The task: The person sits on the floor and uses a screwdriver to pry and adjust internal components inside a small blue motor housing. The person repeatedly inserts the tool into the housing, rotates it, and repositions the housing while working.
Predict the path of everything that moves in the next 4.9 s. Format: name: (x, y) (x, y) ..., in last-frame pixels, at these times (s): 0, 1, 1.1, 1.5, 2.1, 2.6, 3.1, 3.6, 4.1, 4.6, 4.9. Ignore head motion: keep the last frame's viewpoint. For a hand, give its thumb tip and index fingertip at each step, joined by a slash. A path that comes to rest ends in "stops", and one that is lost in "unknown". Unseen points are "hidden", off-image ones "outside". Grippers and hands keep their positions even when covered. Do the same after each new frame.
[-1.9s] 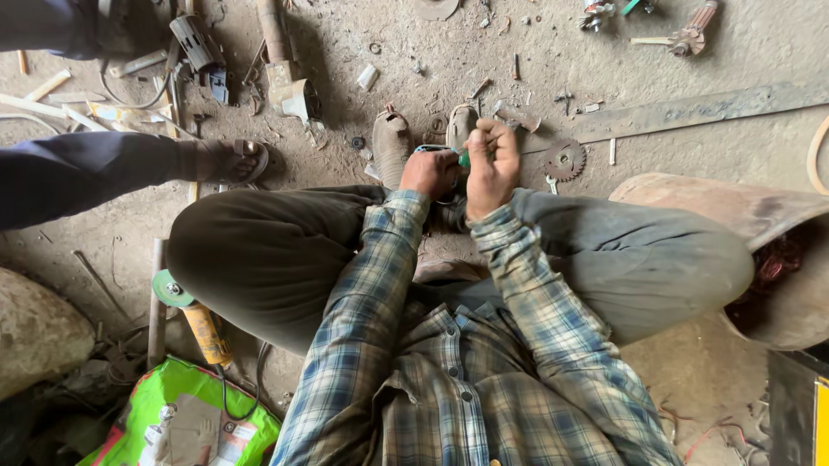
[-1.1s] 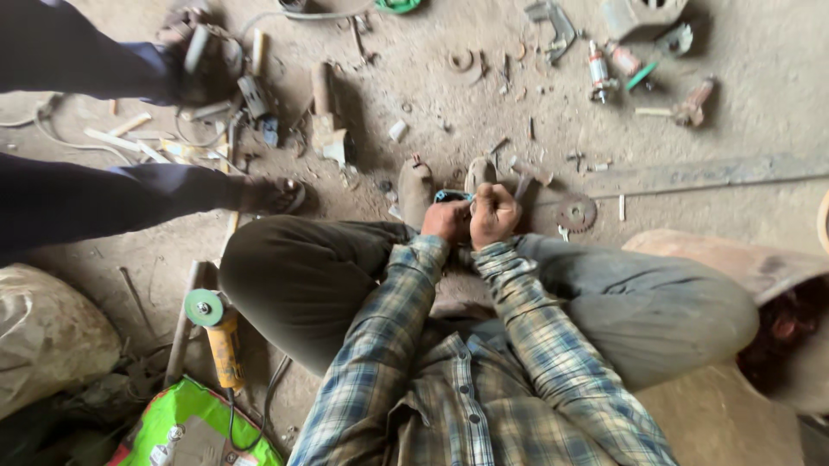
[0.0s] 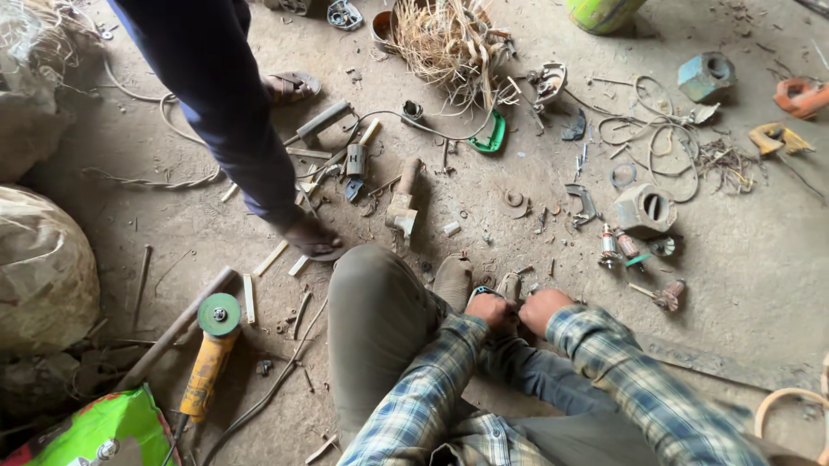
green-handled screwdriver: hidden hidden hidden hidden hidden hidden (547, 319) (547, 316) (542, 311) (533, 307) (528, 305)
left hand: (515, 322)/(516, 315) (506, 319)/(503, 317) (502, 318)/(500, 315) (502, 317)/(502, 313) (507, 317)/(506, 312) (506, 312)/(506, 306) (505, 323)/(505, 319) (505, 319)/(504, 316) (506, 317)/(504, 311) (510, 310)/(504, 308) (505, 309)/(504, 303)
right hand: (534, 321)/(536, 320) (511, 281)/(508, 292) (501, 286)/(500, 296) (526, 286)/(520, 293) (522, 285)/(516, 288) (540, 288)/(534, 292) (543, 307)/(545, 302) (540, 300)/(547, 296) (537, 293)/(540, 290) (530, 283)/(525, 283) (526, 289)/(529, 289)

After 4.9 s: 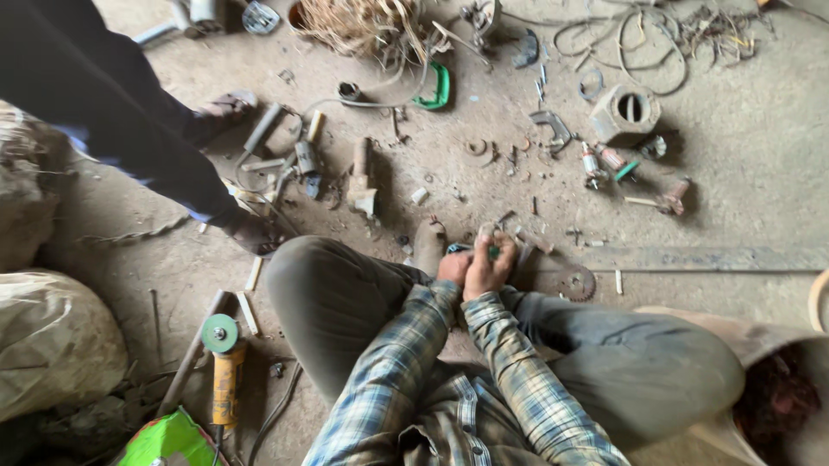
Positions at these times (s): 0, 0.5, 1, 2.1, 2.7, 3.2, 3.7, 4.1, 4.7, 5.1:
small blue motor housing: (460, 255) (462, 273) stops
left hand: (482, 262)/(482, 257) (470, 245)/(469, 212) (481, 246)/(482, 234) (486, 248)/(472, 240) (483, 247)/(487, 239) (494, 249)/(488, 241) (479, 246)/(469, 241) (483, 242)/(482, 237) (486, 244)/(479, 236) (501, 251)/(479, 243)
right hand: (487, 238)/(492, 236) (472, 235)/(477, 222) (458, 231)/(465, 226) (457, 237)/(466, 226) (462, 230)/(467, 218) (461, 233)/(468, 227) (457, 232)/(464, 223) (461, 235)/(466, 229) (462, 240)/(470, 229) (470, 242)/(481, 236)

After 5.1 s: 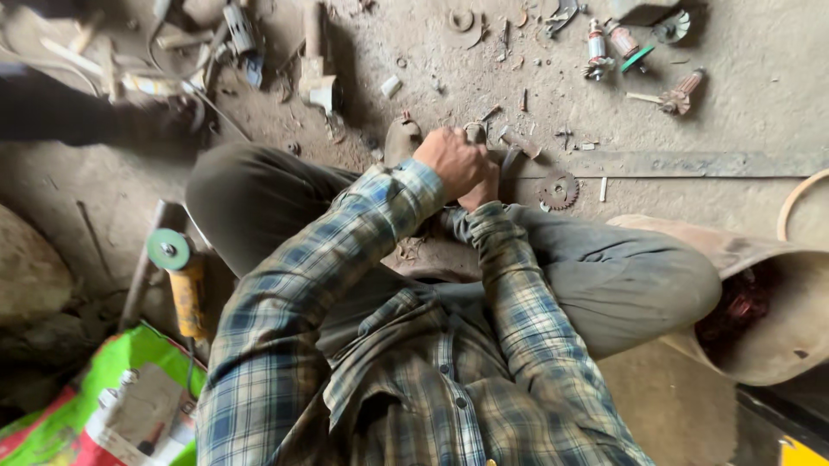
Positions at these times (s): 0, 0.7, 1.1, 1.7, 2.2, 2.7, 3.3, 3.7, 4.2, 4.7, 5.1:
green-handled screwdriver: hidden hidden (486, 171) (610, 193) (596, 183) (589, 185) (583, 186) (577, 183) (576, 186) (568, 182) (529, 185)
small blue motor housing: (440, 199) (440, 199) (440, 199) (436, 178) (448, 185) (443, 182) (443, 194) (440, 184) (439, 196) (446, 185) (453, 182)
left hand: (485, 175)/(460, 165) (478, 170)/(469, 154) (454, 155)/(445, 150) (442, 183)/(440, 186) (458, 169)/(457, 166) (452, 151)/(453, 158) (433, 210)/(463, 163) (456, 206)/(435, 151) (432, 208)/(447, 160) (440, 206)/(439, 146) (454, 205)/(446, 140)
right hand: (452, 161)/(463, 154) (456, 171)/(465, 169) (467, 165)/(471, 159) (590, 179)/(599, 171) (570, 177)/(579, 166) (567, 181)/(578, 169) (562, 183)/(573, 173) (557, 182)/(566, 172) (556, 180)/(564, 171) (548, 182)/(558, 170) (515, 185)/(520, 179)

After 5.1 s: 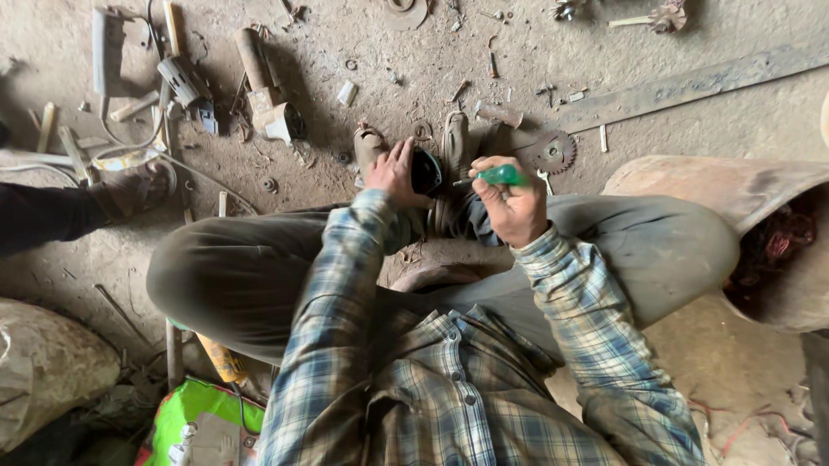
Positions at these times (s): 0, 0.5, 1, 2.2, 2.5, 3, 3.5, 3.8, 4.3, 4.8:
green-handled screwdriver: (492, 176) (442, 175) (441, 174) (435, 179) (437, 177) (433, 183) (430, 189) (428, 193) (421, 210) (422, 215)
small blue motor housing: (424, 172) (407, 175) (386, 165) (386, 165) (386, 165) (403, 164) stops
left hand: (428, 199)/(403, 132) (407, 179)/(400, 145) (413, 171)/(409, 142) (423, 183)/(427, 161) (424, 183)/(428, 162) (434, 191)/(441, 177) (430, 194)/(431, 166) (425, 192)/(425, 158) (423, 209)/(420, 182) (427, 216)/(421, 191)
right hand: (476, 181)/(482, 172) (426, 178)/(438, 166) (427, 177)/(434, 165) (432, 186)/(436, 170) (435, 182)/(438, 168) (430, 182)/(428, 171) (417, 181)/(421, 178) (413, 194)/(426, 196) (405, 215)/(417, 215) (408, 215)/(418, 211)

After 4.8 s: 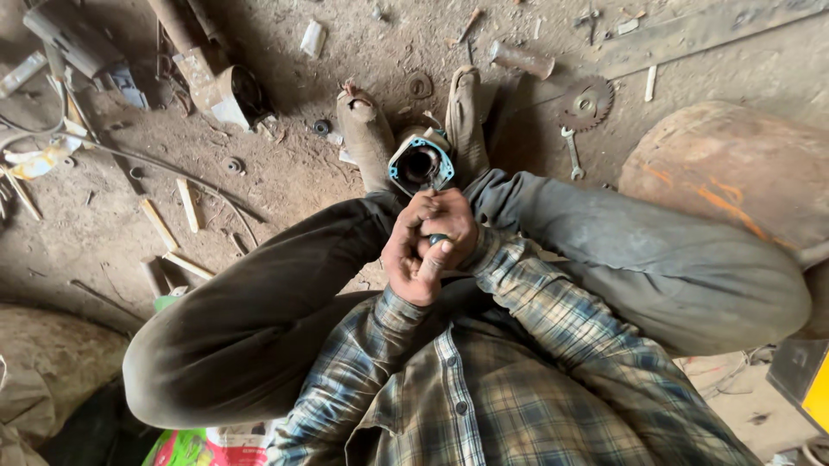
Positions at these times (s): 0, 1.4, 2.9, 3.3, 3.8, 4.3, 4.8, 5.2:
small blue motor housing: (420, 164) (394, 205) (388, 194) (419, 171) (413, 191) (411, 179) (408, 183) (419, 174)
left hand: (445, 247)/(431, 209) (444, 208)/(421, 162) (464, 207)/(391, 137) (462, 202)/(387, 135) (450, 217)/(387, 144) (455, 202)/(386, 140) (458, 216)/(382, 146) (467, 210)/(380, 137)
right hand: (418, 240)/(430, 234) (419, 196)/(425, 194) (432, 167)/(430, 174) (428, 175)/(430, 165) (420, 175)/(420, 179) (410, 168)/(407, 160) (412, 173)/(411, 163) (421, 179)/(425, 168)

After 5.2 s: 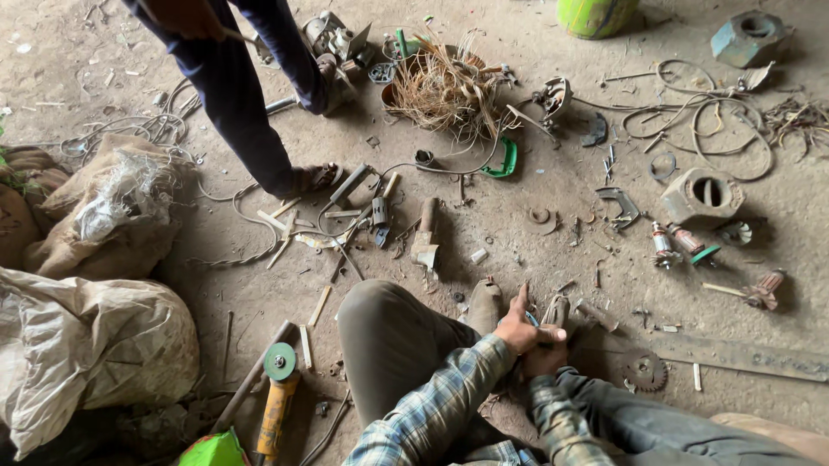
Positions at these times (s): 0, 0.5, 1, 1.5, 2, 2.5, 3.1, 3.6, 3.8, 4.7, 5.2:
left hand: (561, 337)/(520, 289) (558, 337)/(517, 289) (560, 336)/(526, 289) (558, 334)/(526, 291) (551, 330)/(524, 294) (551, 323)/(539, 300) (567, 347)/(548, 288) (571, 347)/(536, 282) (570, 351)/(540, 284) (566, 351)/(524, 283) (559, 346)/(524, 289)
right hand: (529, 329)/(534, 326) (524, 335)/(527, 334) (536, 336)/(538, 332) (525, 331)/(528, 327) (521, 337)/(523, 338) (557, 328)/(553, 330) (553, 336)/(552, 339) (548, 332)/(552, 334) (544, 330)/(549, 333) (537, 338)/(545, 337) (530, 336)/(537, 340)

